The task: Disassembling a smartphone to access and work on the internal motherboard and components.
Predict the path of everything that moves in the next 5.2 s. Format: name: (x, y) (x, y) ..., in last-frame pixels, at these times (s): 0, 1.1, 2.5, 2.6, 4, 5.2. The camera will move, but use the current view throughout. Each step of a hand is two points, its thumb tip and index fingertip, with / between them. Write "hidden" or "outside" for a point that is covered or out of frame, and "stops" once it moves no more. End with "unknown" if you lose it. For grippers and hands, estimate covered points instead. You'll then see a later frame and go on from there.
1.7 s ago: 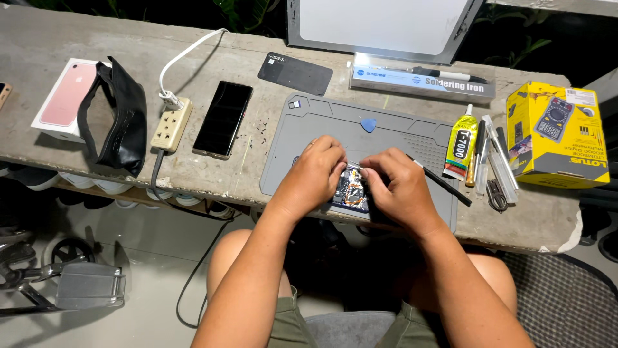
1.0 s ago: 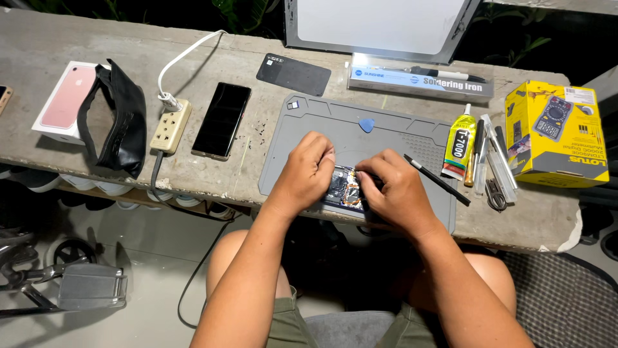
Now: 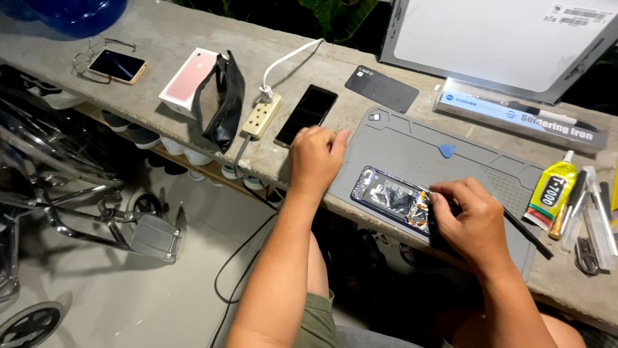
left hand: (347, 132)/(329, 154) (396, 176)/(411, 165) (394, 176)/(409, 166) (394, 176)/(409, 165) (412, 181)/(409, 183) (409, 173)/(406, 178)
right hand: (437, 195)/(432, 192) (434, 200)/(429, 197) (430, 192)/(424, 194) (428, 192)/(424, 194) (441, 192)/(436, 186) (425, 191)/(423, 190)

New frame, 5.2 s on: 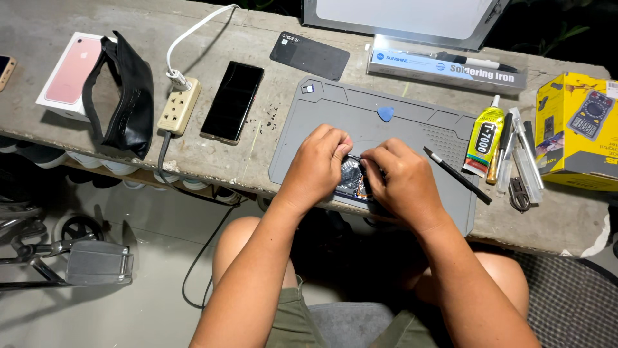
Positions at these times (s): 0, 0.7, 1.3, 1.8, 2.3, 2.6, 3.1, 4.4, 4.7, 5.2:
metal tweezers: hidden (380, 160) (379, 157) (393, 155) (405, 157) (402, 150) (404, 153) hidden hidden hidden
left hand: (348, 144)/(347, 150) (345, 140)/(344, 145) (344, 139)/(344, 141) (326, 129)/(328, 137) (259, 129)/(259, 94) (282, 109)/(272, 140) (334, 135)/(306, 159) (343, 145)/(328, 108) (347, 171)/(346, 123) (329, 191)/(339, 130)
right hand: (368, 160)/(366, 159) (369, 154)/(366, 153) (371, 151)/(369, 152) (388, 146)/(378, 147) (395, 155)/(395, 147) (391, 153)/(392, 145) (391, 148)/(390, 145) (367, 153)/(369, 142) (357, 175)/(359, 146) (356, 186)/(365, 147)

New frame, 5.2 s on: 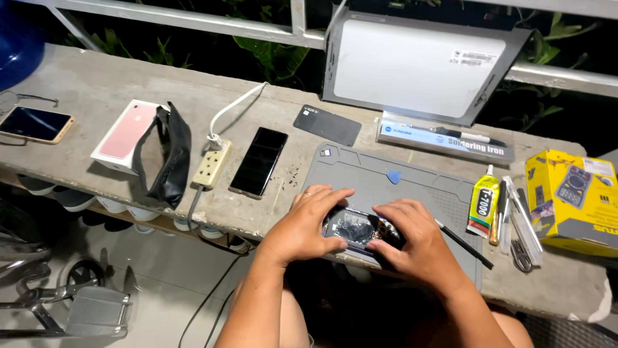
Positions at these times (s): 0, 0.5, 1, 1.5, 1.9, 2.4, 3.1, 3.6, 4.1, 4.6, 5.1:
opened smartphone with exposed internals: (360, 231) (569, 282) stops
left hand: (343, 248)/(353, 193) (350, 198)/(350, 190) (450, 326)/(476, 287) outside unknown
right hand: (368, 244)/(376, 209) (390, 221)/(396, 233) (478, 319)/(489, 292) outside unknown

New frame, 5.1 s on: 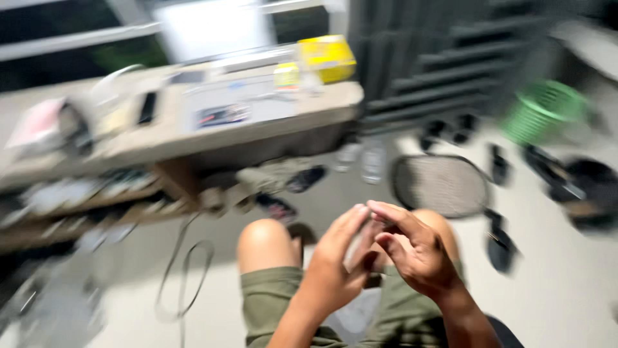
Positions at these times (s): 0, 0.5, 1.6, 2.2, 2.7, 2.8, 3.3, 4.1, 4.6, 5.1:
opened smartphone with exposed internals: (222, 116) (222, 116) (139, 230) (92, 270) (79, 269) (79, 269) (64, 275) (73, 269) stops
metal tweezers: (127, 158) (127, 158) hidden (126, 217) (90, 215) hidden hidden hidden hidden hidden
left hand: (368, 254)/(366, 211) (261, 225)/(248, 196) (131, 253)/(111, 235) (42, 289)/(21, 278) outside outside (20, 293)/(4, 280) (40, 276)/(30, 265) stops
right hand: (381, 239)/(375, 207) (291, 213)/(282, 200) (177, 208)/(152, 212) (113, 219)/(111, 218) (86, 225)/(64, 226) (80, 238)/(65, 240) (70, 250)/(62, 254) (64, 249)/(61, 253) (58, 250)/(57, 252) (57, 250)/(55, 251)

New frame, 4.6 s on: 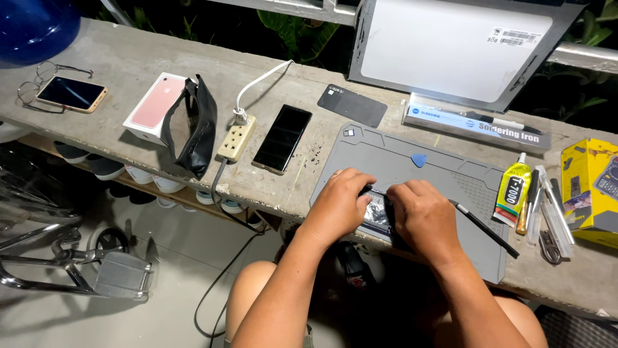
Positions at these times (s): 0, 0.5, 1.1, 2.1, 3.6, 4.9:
left hand: (366, 197)/(374, 181) (367, 198)/(374, 181) (375, 192)/(379, 183) (370, 177)/(370, 183) (368, 196)/(374, 184) (368, 197)/(375, 185)
right hand: (394, 197)/(392, 196) (393, 194)/(392, 193) (394, 192)/(393, 192) (405, 201)/(401, 197) (406, 204)/(400, 202) (402, 203)/(401, 208)

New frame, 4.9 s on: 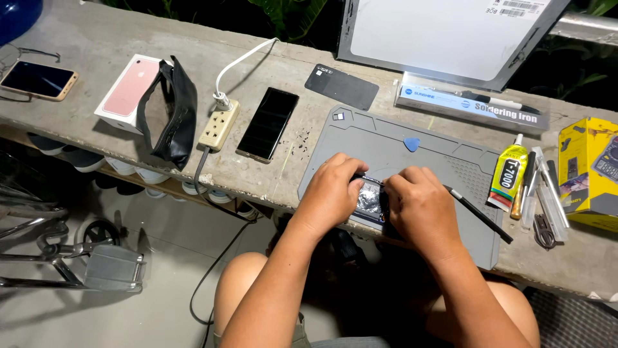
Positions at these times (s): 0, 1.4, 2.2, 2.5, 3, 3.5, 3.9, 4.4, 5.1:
right hand: (393, 189)/(393, 195) (390, 183)/(388, 183) (395, 188)/(389, 187) (391, 188)/(388, 189) (386, 188)/(386, 190) (392, 188)/(391, 189) (388, 187)/(386, 188) (386, 186)/(384, 187) (386, 184)/(384, 184)

